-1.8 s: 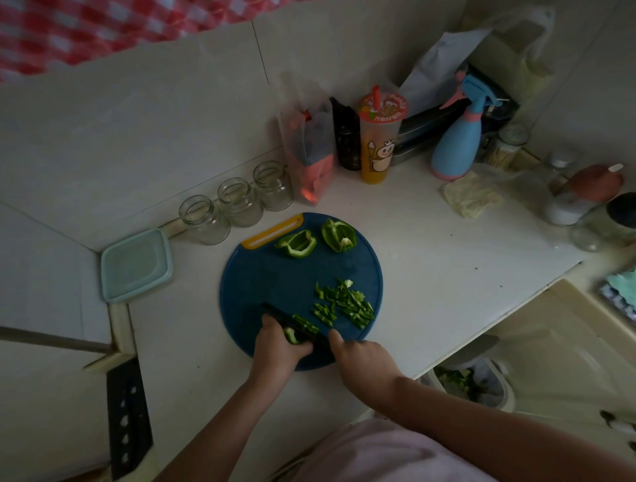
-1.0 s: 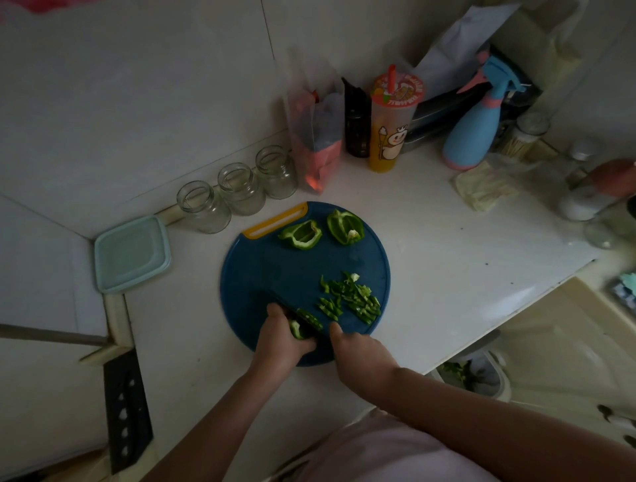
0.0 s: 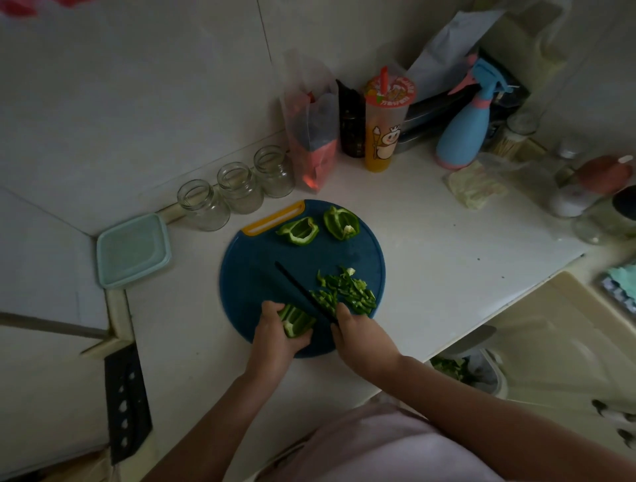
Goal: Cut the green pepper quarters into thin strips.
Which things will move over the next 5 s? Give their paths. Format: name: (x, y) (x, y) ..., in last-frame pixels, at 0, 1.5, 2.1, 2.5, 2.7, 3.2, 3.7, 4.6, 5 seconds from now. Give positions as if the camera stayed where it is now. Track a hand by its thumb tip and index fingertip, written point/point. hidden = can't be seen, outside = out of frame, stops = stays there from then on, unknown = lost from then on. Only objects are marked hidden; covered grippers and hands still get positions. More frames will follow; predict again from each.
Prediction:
black kitchen knife: (326, 313) (316, 329) (306, 322) (321, 310) (319, 324) (319, 328) (314, 330) (300, 324) (324, 309)
right hand: (332, 321)/(338, 317) (342, 342)/(329, 326) (320, 329)/(315, 312) (328, 316)/(334, 312) (326, 329)/(331, 319) (332, 337)/(330, 325) (342, 342)/(330, 327) (321, 334)/(311, 308) (329, 314)/(336, 316)

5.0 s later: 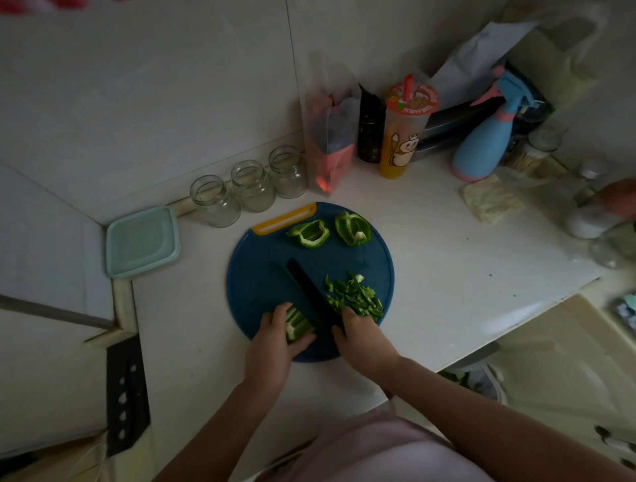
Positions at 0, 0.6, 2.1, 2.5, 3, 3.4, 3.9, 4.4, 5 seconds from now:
black kitchen knife: (331, 315) (320, 338) (315, 335) (295, 320) (334, 307) (344, 300) (347, 297) (359, 298) (354, 296)
left hand: (314, 334)/(289, 303) (309, 336)/(282, 321) (311, 333)/(281, 314) (301, 334)/(281, 313) (304, 338)/(286, 309) (307, 335)/(287, 311) stops
right hand: (335, 321)/(342, 323) (331, 346)/(330, 328) (337, 350)/(326, 327) (311, 335)/(307, 319) (332, 313)/(337, 300) (343, 314)/(338, 311) (337, 302)/(352, 292) (364, 306)/(352, 296) (352, 299)/(364, 302)

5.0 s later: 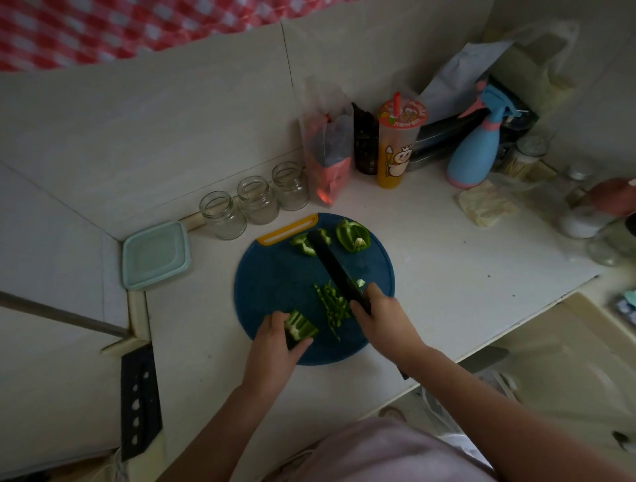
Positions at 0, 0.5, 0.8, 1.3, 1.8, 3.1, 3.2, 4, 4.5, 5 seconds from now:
black kitchen knife: (355, 297) (324, 340) (324, 341) (320, 339) (321, 340) (323, 337) (323, 337) (320, 334) (314, 325) (318, 326)
right hand: (352, 300)/(364, 303) (342, 349)/(334, 321) (338, 350)/(335, 327) (340, 348)/(332, 324) (342, 350)/(332, 322) (345, 350)/(334, 326) (345, 350)/(334, 325) (342, 349)/(331, 325) (321, 337)/(323, 328) (325, 334)/(327, 329)

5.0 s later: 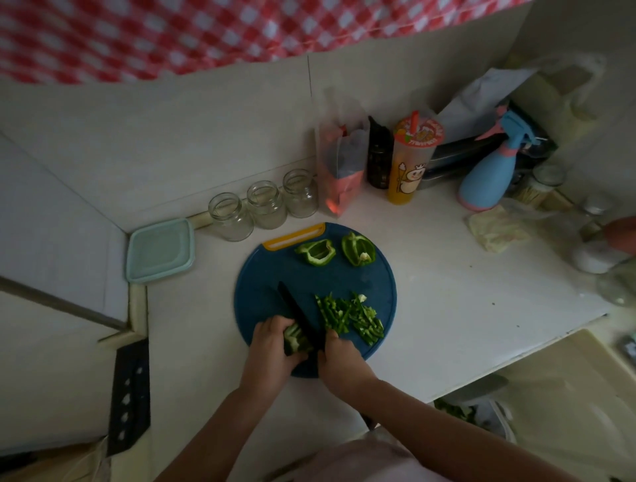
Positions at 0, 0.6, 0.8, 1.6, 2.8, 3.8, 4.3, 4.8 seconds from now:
black kitchen knife: (315, 339) (320, 340) (316, 342) (317, 342) (316, 353) (325, 338) (314, 346) (313, 346)
left hand: (305, 351)/(293, 323) (308, 356)/(285, 328) (308, 355)/(288, 327) (309, 356)/(288, 325) (306, 349)/(286, 334) (304, 352)/(286, 328) stops
right hand: (322, 348)/(324, 342) (324, 347)/(331, 344) (321, 349)/(328, 347) (321, 349)/(328, 349) (329, 362)/(325, 347) (328, 345)/(334, 346) (319, 353)/(326, 357) (316, 355)/(323, 360)

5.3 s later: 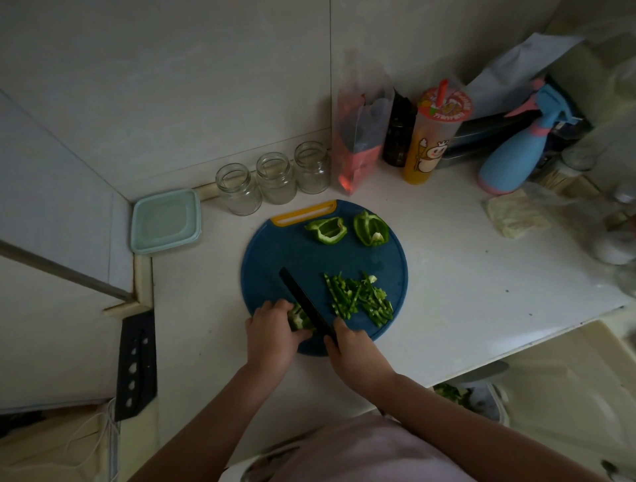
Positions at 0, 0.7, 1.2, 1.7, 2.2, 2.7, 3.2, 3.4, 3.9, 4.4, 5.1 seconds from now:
black kitchen knife: (321, 325) (303, 312) (325, 312) (324, 316) (319, 325) (317, 325) (317, 324) (317, 325) (308, 323) (313, 317) (314, 326)
left hand: (312, 327)/(292, 303) (296, 319)/(293, 306) (310, 330)/(294, 302) (310, 329)/(293, 301) (310, 329)/(295, 305) (310, 330)/(295, 306) (311, 329)/(294, 306) (311, 329)/(294, 307) (313, 328)/(294, 314) (310, 331)/(296, 308) (302, 325)/(289, 305)
right hand: (325, 334)/(332, 334) (308, 332)/(313, 319) (328, 318)/(333, 320) (327, 323)/(336, 327) (323, 334)/(332, 338) (323, 333)/(329, 338) (323, 332)/(328, 332) (322, 333)/(328, 331) (320, 338)/(317, 329) (318, 325)/(324, 324) (320, 334)/(324, 334)

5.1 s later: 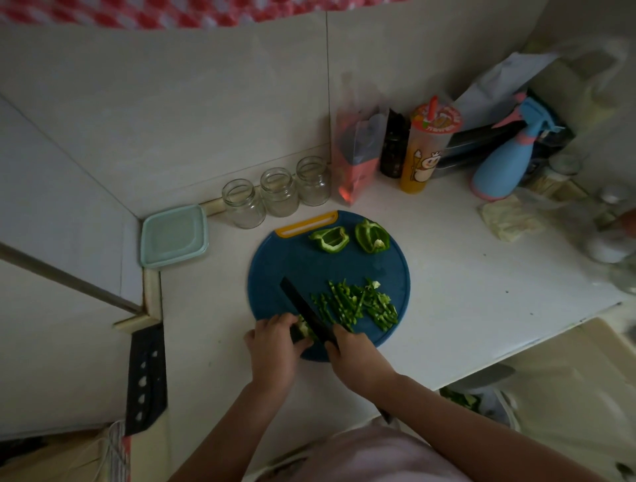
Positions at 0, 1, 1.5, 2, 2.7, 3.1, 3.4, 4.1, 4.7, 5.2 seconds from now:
black kitchen knife: (321, 331) (316, 330) (309, 325) (331, 321) (328, 336) (326, 340) (324, 338) (322, 340) (318, 336) (320, 328)
left hand: (309, 332)/(296, 312) (313, 343)/(299, 321) (303, 324)/(295, 316) (302, 328)/(296, 324) (307, 328)/(314, 335) (304, 329)/(313, 337) (302, 330)/(311, 336) (307, 328)/(306, 329) (305, 325)/(304, 328) (308, 322)/(305, 321)
right hand: (327, 339)/(331, 339) (323, 340)/(323, 349) (318, 332)/(318, 336) (330, 327)/(338, 323) (336, 343)/(334, 329) (338, 352)/(333, 336) (334, 354)/(331, 340) (342, 358)/(331, 331) (337, 356)/(325, 331) (332, 346)/(324, 335)

